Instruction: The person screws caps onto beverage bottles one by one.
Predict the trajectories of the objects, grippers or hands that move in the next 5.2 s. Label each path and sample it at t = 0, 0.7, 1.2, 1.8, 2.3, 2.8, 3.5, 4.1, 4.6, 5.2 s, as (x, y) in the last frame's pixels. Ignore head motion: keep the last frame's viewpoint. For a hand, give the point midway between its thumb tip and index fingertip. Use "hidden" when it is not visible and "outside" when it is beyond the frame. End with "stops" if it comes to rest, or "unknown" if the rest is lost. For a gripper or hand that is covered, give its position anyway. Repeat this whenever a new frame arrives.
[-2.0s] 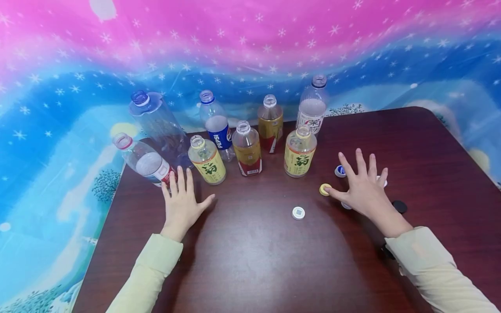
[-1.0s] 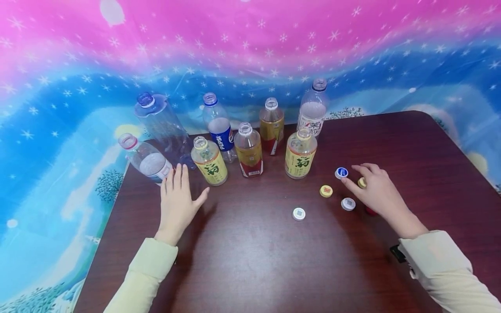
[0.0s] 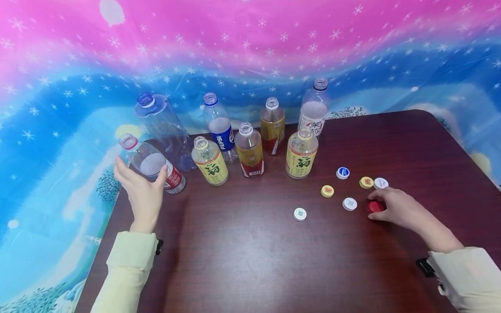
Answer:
clear water bottle with red label: (153, 164) (154, 164) (154, 166) (177, 177) (213, 180) (248, 177) (267, 174) stops
red bottle cap: (376, 207) (376, 207) (377, 198) (377, 169) (353, 149) (320, 140) (288, 137) (269, 140) (266, 144) (265, 143)
left hand: (142, 160) (146, 158) (148, 160) (170, 172) (209, 174) (248, 169) (269, 169) stops
right hand: (372, 209) (376, 211) (380, 200) (374, 171) (351, 150) (319, 140) (285, 137) (265, 141) stops

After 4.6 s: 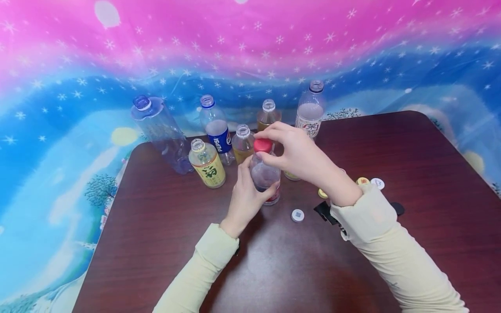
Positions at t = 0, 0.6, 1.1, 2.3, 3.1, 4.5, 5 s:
clear water bottle with red label: (265, 177) (266, 176) (266, 176) (266, 176) (266, 177) (223, 183) (181, 186)
red bottle cap: (263, 145) (262, 145) (263, 145) (263, 145) (263, 146) (208, 154) (155, 157)
left hand: (267, 170) (268, 170) (268, 171) (268, 170) (268, 170) (221, 178) (176, 182)
right hand: (260, 146) (261, 143) (267, 144) (266, 144) (265, 145) (329, 140) (358, 160)

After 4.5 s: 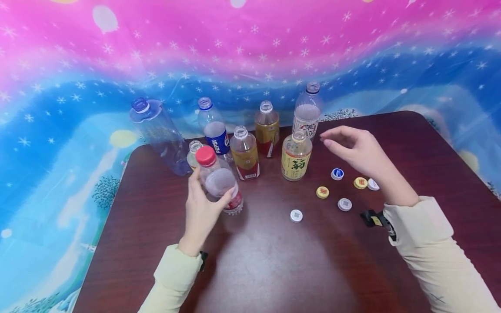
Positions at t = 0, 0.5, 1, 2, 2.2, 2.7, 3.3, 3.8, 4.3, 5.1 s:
clear water bottle with red label: (222, 183) (180, 188) (152, 181) (143, 180) stops
red bottle cap: (206, 156) (153, 159) (121, 158) (112, 158) stops
yellow-label tea bottle: (196, 158) (196, 158) (196, 158) (196, 158) (196, 158) (196, 158) (196, 158) (196, 158) (196, 158) (207, 166)
yellow bottle cap: (360, 183) (360, 183) (360, 183) (360, 181) (360, 181) (361, 181) (362, 175) (362, 170) (358, 164) (356, 162)
left hand: (219, 179) (174, 183) (146, 177) (135, 176) (135, 176) (131, 176) (120, 179) (165, 171) (196, 159) (204, 158)
right hand: (326, 140) (355, 160) (364, 174) (361, 180) (360, 181) (361, 183) (362, 176) (361, 172) (359, 164) (357, 161)

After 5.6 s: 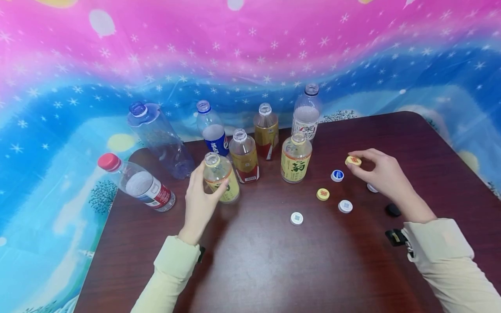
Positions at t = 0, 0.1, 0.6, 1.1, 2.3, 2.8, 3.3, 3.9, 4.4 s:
yellow-label tea bottle: (222, 178) (228, 182) (257, 194) (270, 195) stops
yellow bottle cap: (353, 162) (351, 161) (331, 159) (303, 160) (269, 171) stops
left hand: (219, 170) (226, 173) (258, 185) (272, 188) stops
right hand: (353, 161) (351, 160) (330, 158) (303, 161) (268, 172) stops

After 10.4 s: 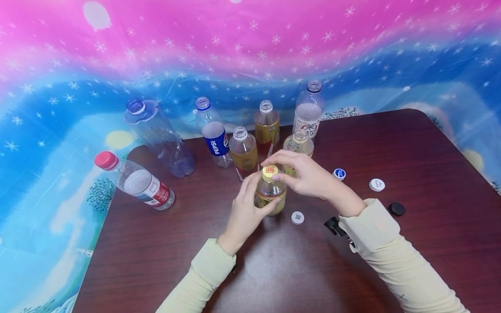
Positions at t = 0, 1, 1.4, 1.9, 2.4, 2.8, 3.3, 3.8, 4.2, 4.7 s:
yellow-label tea bottle: (271, 195) (269, 195) (256, 194) (213, 191) (193, 194) (185, 194) (179, 196) stops
yellow bottle cap: (270, 172) (268, 173) (252, 175) (202, 172) (179, 175) (169, 175) (161, 178) stops
left hand: (274, 186) (271, 186) (257, 188) (210, 185) (187, 188) (178, 188) (172, 190) (171, 187) (168, 187) (162, 188)
right hand: (269, 172) (268, 173) (274, 173) (307, 172) (325, 179) (328, 188) (328, 194) (327, 195) (327, 195) (332, 189)

